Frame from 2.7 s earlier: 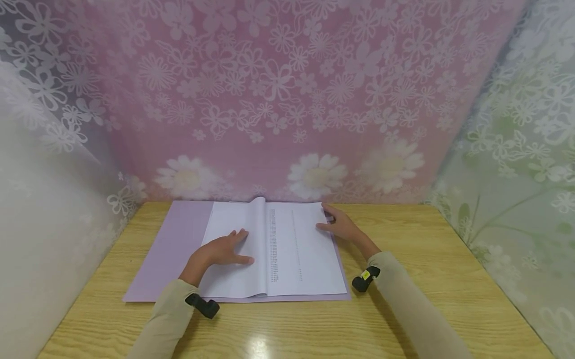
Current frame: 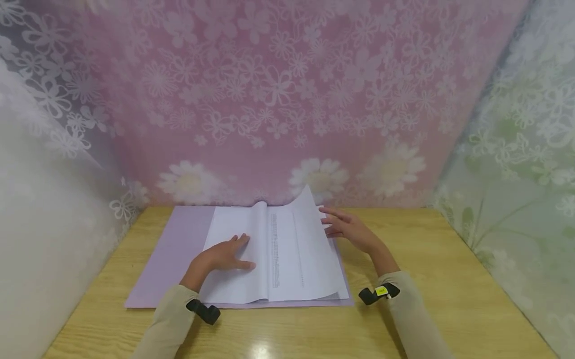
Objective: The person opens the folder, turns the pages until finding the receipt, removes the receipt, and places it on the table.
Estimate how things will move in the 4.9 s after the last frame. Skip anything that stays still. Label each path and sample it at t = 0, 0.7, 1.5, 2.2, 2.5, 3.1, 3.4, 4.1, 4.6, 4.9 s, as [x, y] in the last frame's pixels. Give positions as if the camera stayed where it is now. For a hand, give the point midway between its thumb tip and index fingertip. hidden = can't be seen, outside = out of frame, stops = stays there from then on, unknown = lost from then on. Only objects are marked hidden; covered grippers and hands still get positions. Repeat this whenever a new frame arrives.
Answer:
white printed page: [302, 249] [297, 249] [288, 250] [286, 243] [282, 243] [276, 242] [275, 243] [268, 247] [258, 250] [254, 249]
right hand: [329, 214] [317, 234] [305, 236] [297, 241] [296, 243] [293, 247] [292, 248] stops

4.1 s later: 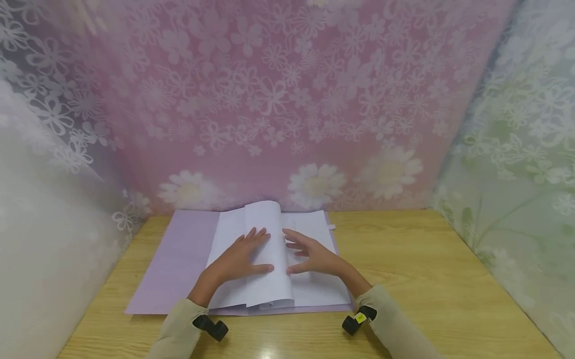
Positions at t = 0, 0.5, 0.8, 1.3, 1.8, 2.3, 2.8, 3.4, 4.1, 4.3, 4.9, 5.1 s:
white printed page: [269, 252] [258, 256] [254, 255] [244, 255] [240, 257] [238, 257] stops
left hand: [278, 250] [277, 250] [276, 252] [273, 251] [265, 252] [265, 255] unknown
right hand: [290, 249] [289, 250] [288, 251] [290, 249] [310, 220] [324, 207] [327, 215] [327, 219] [327, 220] [326, 219] [330, 217] [332, 217]

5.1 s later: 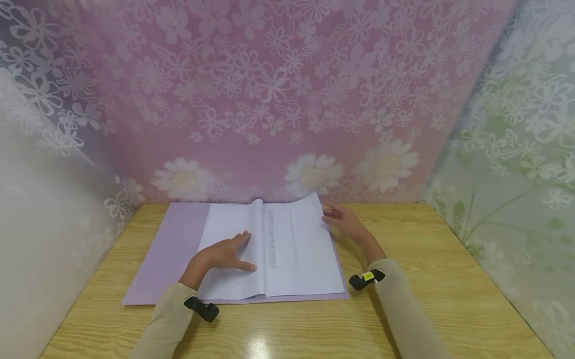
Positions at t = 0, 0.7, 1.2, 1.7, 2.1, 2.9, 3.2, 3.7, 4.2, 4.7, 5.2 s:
white printed page: [302, 246] [301, 245] [299, 245] [293, 246] [292, 244] [285, 242] [281, 243] [277, 242] [275, 241] stops
right hand: [329, 209] [326, 215] [318, 224] [310, 230] [304, 233] [297, 238] [295, 240] [293, 240] stops

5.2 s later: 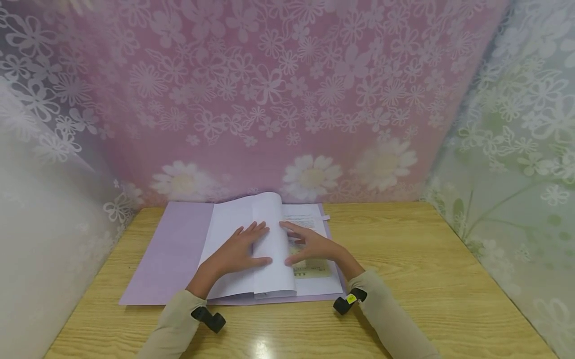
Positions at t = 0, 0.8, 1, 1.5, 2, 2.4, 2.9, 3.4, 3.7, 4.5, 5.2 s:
white printed page: [270, 243] [250, 242] [246, 242] [243, 245] [238, 246] [235, 247] [233, 250] stops
yellow paper receipt: [306, 264] [306, 264] [306, 264] [306, 264] [306, 264] [306, 264] [306, 264] [287, 262] [286, 262] stops
left hand: [276, 243] [271, 238] [271, 238] [270, 239] [260, 240] [255, 242] [254, 247] [252, 250] unknown
right hand: [288, 240] [287, 238] [287, 237] [289, 235] [302, 235] [311, 242] [319, 248] [321, 251] [322, 254] [322, 254] [319, 249]

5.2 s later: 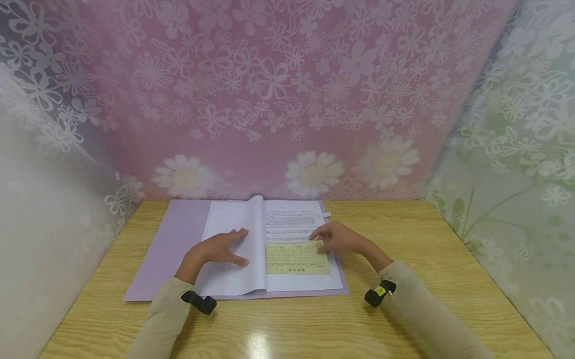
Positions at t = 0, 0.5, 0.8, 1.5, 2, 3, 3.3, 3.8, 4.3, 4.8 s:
yellow paper receipt: [297, 257] [298, 253] [300, 243] [331, 219] [350, 222] [363, 226] [364, 226] [365, 229] stops
right hand: [320, 246] [323, 238] [327, 229] [356, 207] [375, 206] [388, 211] [387, 213] [387, 215] [386, 219] [385, 220]

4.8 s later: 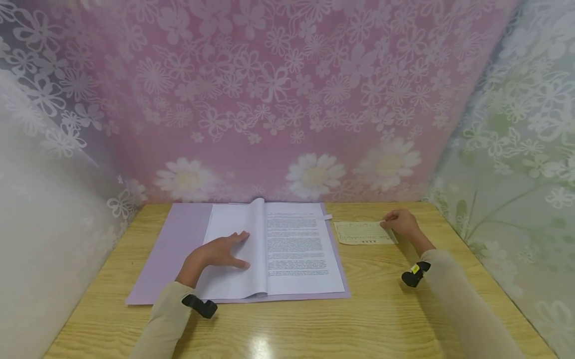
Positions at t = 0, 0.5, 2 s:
right hand: [387, 222] [388, 222] [391, 210]

